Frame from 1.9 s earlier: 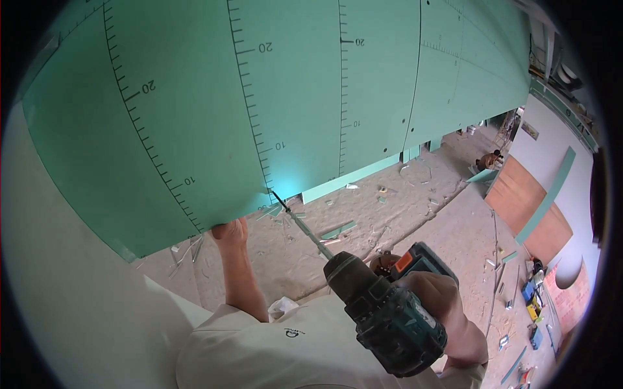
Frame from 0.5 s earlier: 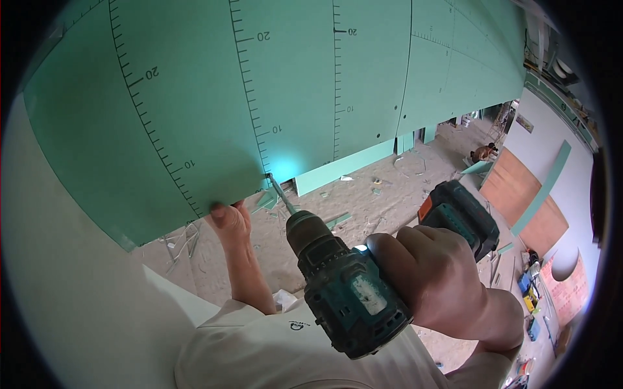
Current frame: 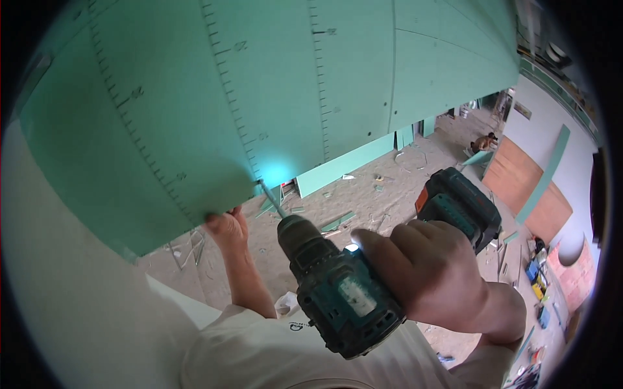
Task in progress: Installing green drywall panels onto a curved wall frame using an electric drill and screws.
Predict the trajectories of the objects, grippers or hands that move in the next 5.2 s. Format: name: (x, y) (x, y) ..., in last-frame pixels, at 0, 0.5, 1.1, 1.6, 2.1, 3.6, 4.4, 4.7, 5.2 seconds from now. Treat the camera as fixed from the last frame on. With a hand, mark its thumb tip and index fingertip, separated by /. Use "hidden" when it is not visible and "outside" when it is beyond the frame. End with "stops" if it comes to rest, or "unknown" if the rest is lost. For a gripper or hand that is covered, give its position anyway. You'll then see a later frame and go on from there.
teal cordless drill: (343, 294) (380, 262) (379, 253) (379, 243) (388, 244) (295, 327) (285, 334) (292, 334) (302, 327)
black drywall screw: hidden hidden hidden hidden (334, 221) (186, 219) (181, 219) (184, 222) (191, 216)
handful of black screws: hidden (324, 253) (330, 254) (326, 232) (325, 236) hidden hidden hidden hidden
left hand: (201, 219)/(216, 201) (309, 223)/(317, 224) (321, 248)/(323, 244) (325, 220)/(328, 214) (324, 222)/(327, 216) (248, 198)/(230, 189) (237, 193)/(226, 180) (214, 217)/(227, 205) (184, 241)/(182, 233)
right hand: (383, 261)/(379, 244) (383, 280)/(383, 260) (382, 266)/(379, 258) (380, 252)/(374, 242) (384, 255)/(383, 242) (328, 294)/(310, 284) (327, 302)/(309, 292) (328, 307)/(307, 297) (331, 302)/(308, 290)

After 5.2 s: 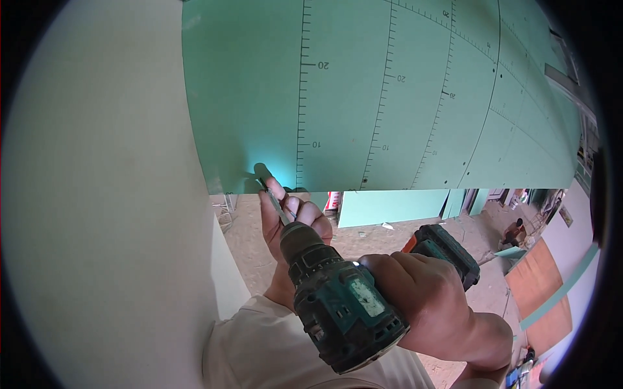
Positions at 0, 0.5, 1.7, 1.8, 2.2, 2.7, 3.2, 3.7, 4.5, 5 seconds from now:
teal cordless drill: (346, 306) (331, 312) (272, 290) (271, 294) (271, 289) (275, 285) (266, 284) (335, 328) (435, 330) (427, 333)
left hand: (262, 195)/(273, 185) (259, 201)/(266, 190) (313, 180)/(306, 163) (313, 180)/(305, 164) (318, 180)/(306, 164) (324, 179)/(312, 165) (319, 177)/(310, 161) (318, 190)/(321, 181) (407, 251)/(425, 240) (406, 260)/(422, 243)
right hand: (378, 294)/(370, 272) (372, 298)/(367, 279) (340, 267)/(348, 275) (340, 266)/(348, 274) (340, 258)/(347, 268) (346, 254)/(350, 261) (340, 252)/(344, 257) (379, 301)/(378, 286) (420, 331)/(427, 324) (414, 336)/(421, 331)

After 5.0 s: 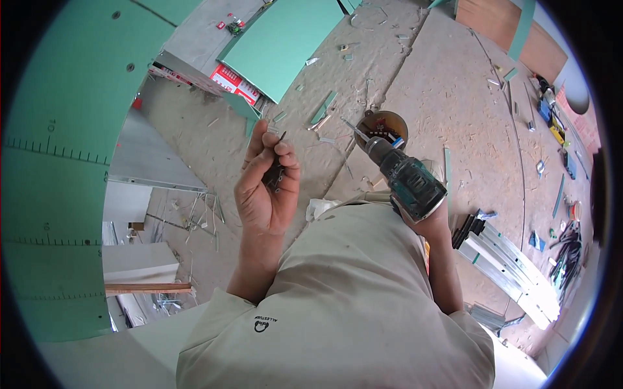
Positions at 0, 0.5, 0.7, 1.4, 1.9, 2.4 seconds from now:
teal cordless drill: (412, 183) (414, 181) (432, 171) (435, 166) (438, 179) (456, 159)
handful of black screws: (274, 173) (292, 152) (296, 147) (334, 168) hidden hidden
left hand: (265, 165)/(262, 119) (291, 144)/(271, 102) (299, 138)/(294, 107) (334, 163)/(339, 159) (357, 139)/(359, 140) (319, 121)/(312, 114)
right hand: (398, 200)/(402, 187) (399, 197)/(400, 181) (414, 182)/(419, 163) (423, 180)/(433, 171) (427, 189)/(440, 179) (444, 168)/(457, 163)

